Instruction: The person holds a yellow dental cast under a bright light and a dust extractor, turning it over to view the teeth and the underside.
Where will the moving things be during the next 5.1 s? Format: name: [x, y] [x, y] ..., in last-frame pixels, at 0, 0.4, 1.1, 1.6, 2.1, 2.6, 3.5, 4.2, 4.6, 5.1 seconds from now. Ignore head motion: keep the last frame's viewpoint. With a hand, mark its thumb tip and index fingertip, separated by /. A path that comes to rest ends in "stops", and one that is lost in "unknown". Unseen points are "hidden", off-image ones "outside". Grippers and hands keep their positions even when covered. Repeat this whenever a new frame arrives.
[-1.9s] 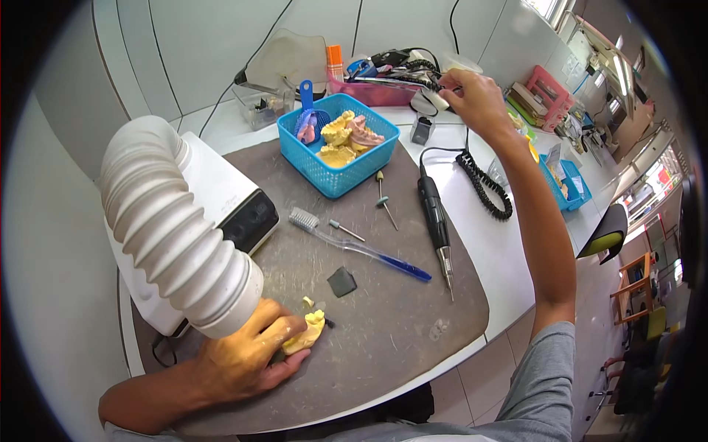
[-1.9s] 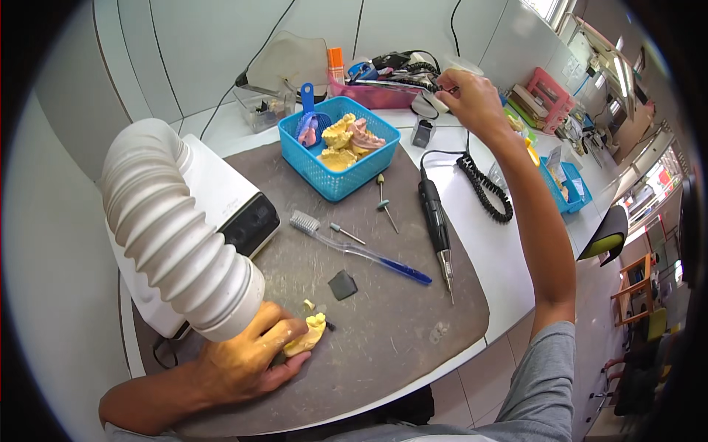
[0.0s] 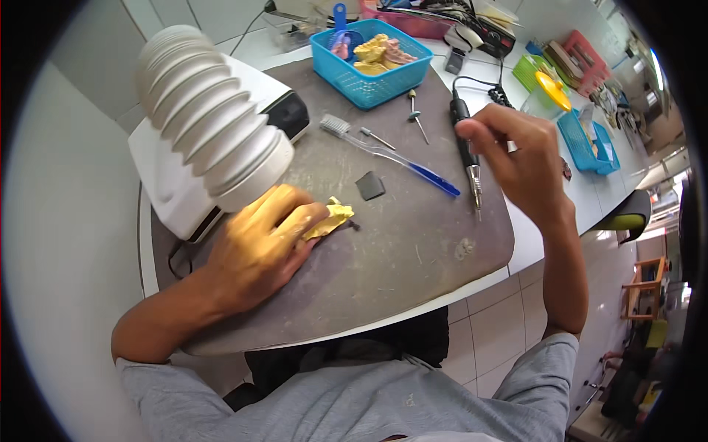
yellow dental cast: [331, 221] [312, 201] [315, 197] [322, 202] [327, 201] [327, 202] stops
left hand: [310, 242]/[322, 214] [300, 222]/[302, 194] [305, 211]/[303, 170] [310, 221]/[308, 181] [314, 212]/[308, 164] [314, 218]/[310, 174] stops
right hand: [467, 131]/[474, 131] [387, 129]/[381, 121] [358, 179]/[355, 165] [340, 204]/[341, 188] [350, 193]/[339, 182] [351, 184]/[339, 183] [347, 194]/[343, 188] [354, 204]/[345, 188] stops

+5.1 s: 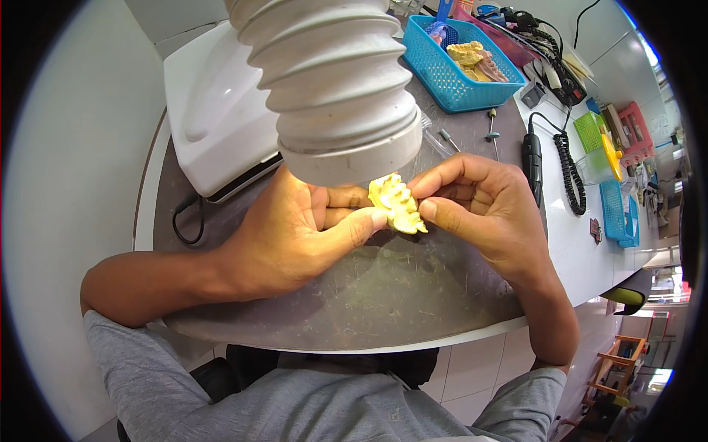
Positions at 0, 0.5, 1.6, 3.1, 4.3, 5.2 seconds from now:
yellow dental cast: [397, 204] [396, 202] [393, 193] [386, 229] [388, 229] [406, 207]
left hand: [379, 216]/[381, 161] [384, 217]/[387, 161] [385, 218]/[390, 162] [390, 206]/[386, 201] [383, 216]/[376, 207] [380, 204]/[387, 163]
right hand: [420, 212]/[416, 189] [420, 206]/[419, 172] [419, 202]/[414, 180] [414, 216]/[402, 187] [413, 216]/[401, 186] [430, 195]/[423, 172]

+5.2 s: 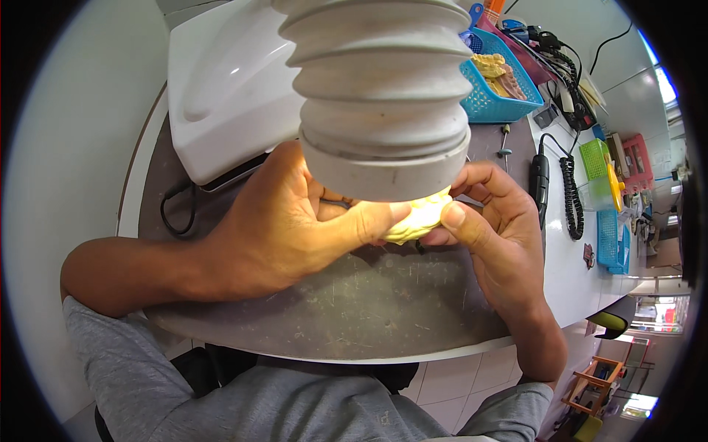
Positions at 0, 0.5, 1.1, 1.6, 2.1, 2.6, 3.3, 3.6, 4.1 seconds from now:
yellow dental cast: [418, 219] [407, 215] [420, 229] [422, 234] [421, 235] [416, 235] [408, 234] stops
left hand: [393, 214]/[402, 169] [395, 241]/[406, 181] [392, 239]/[401, 175] [397, 237]/[403, 170] [397, 243]/[402, 176] [388, 196]/[392, 160] [397, 238]/[406, 195] [399, 239]/[412, 192] [400, 244]/[412, 190]
right hand: [444, 210]/[437, 183] [443, 207]/[435, 179] [434, 223]/[423, 188] [435, 231]/[426, 199] [434, 235]/[426, 199] [435, 220]/[453, 165] [432, 236]/[430, 189] [431, 234]/[428, 194] [431, 238]/[429, 201]

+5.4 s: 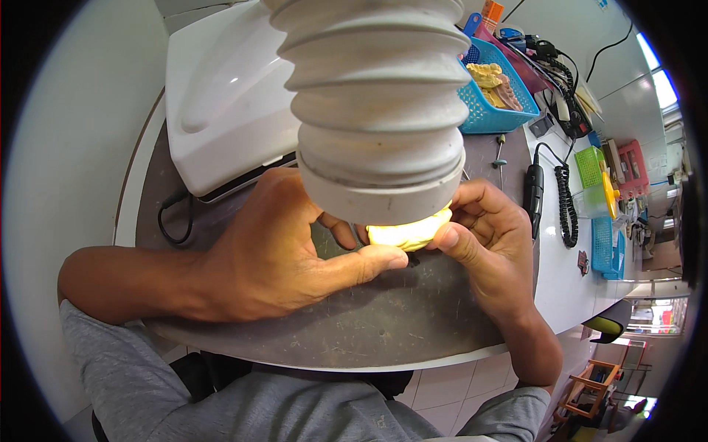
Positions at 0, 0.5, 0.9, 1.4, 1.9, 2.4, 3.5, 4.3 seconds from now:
yellow dental cast: [407, 233] [404, 240] [404, 246] [404, 247] [404, 249] [405, 251] [392, 253] [394, 253]
left hand: [382, 265]/[396, 205] [388, 272]/[395, 218] [396, 279]/[405, 221] [394, 278]/[402, 225] [395, 283]/[401, 223] [392, 290]/[398, 223] [391, 229]/[391, 219] [391, 224]/[391, 213]

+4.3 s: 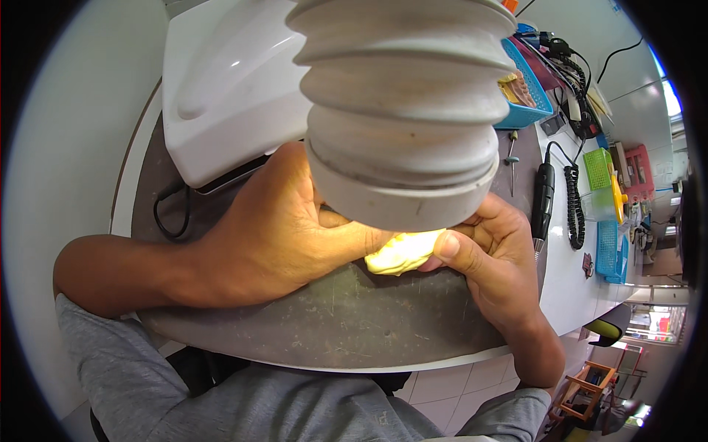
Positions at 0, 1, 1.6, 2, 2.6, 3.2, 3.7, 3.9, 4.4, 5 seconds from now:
yellow dental cast: [404, 252] [432, 233] [431, 237] [440, 235] [444, 238] [445, 238] [445, 238] [440, 238] [433, 228] [417, 250]
left hand: [403, 221]/[402, 209] [405, 257]/[400, 187] [411, 249]/[402, 186] [407, 238]/[405, 187] [412, 245]/[405, 197] [413, 247]/[405, 194] [410, 246]/[403, 186] [408, 249]/[405, 183] [395, 249]/[391, 170] [410, 234]/[414, 205]
right hand: [437, 240]/[423, 210] [438, 239]/[440, 193] [437, 250]/[434, 203] [429, 253]/[436, 206] [430, 259]/[442, 206] [434, 257]/[452, 201] [434, 258]/[454, 201] [433, 256]/[450, 196] [441, 237]/[442, 191] [445, 231]/[442, 174]

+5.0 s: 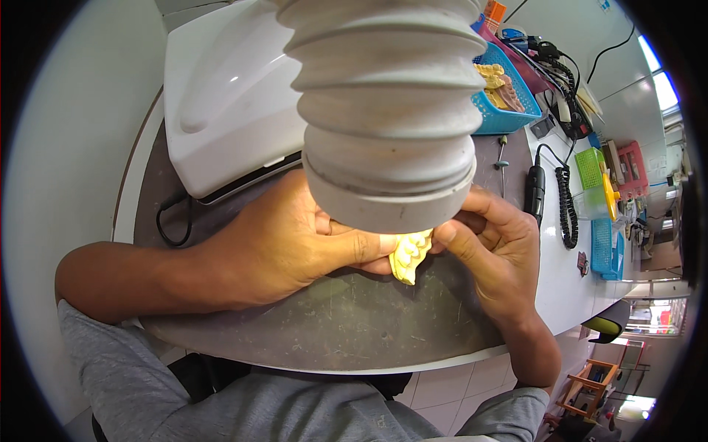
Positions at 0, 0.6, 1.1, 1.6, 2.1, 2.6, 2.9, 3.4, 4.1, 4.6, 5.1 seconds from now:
left hand: [402, 238]/[406, 211] [410, 263]/[409, 209] [406, 275]/[411, 204] [400, 250]/[406, 206] [401, 231]/[400, 196] [401, 239]/[411, 211] [403, 243]/[419, 224] [398, 240]/[421, 228] [405, 230]/[417, 213] [406, 238]/[413, 219] [405, 240]/[411, 215]
right hand: [437, 234]/[432, 180] [406, 278]/[425, 172] [406, 279]/[421, 176] [400, 286]/[434, 179] [390, 298]/[433, 188] [377, 317]/[429, 202] [376, 335]/[431, 211] [373, 325]/[428, 211] [378, 309]/[434, 207] stops

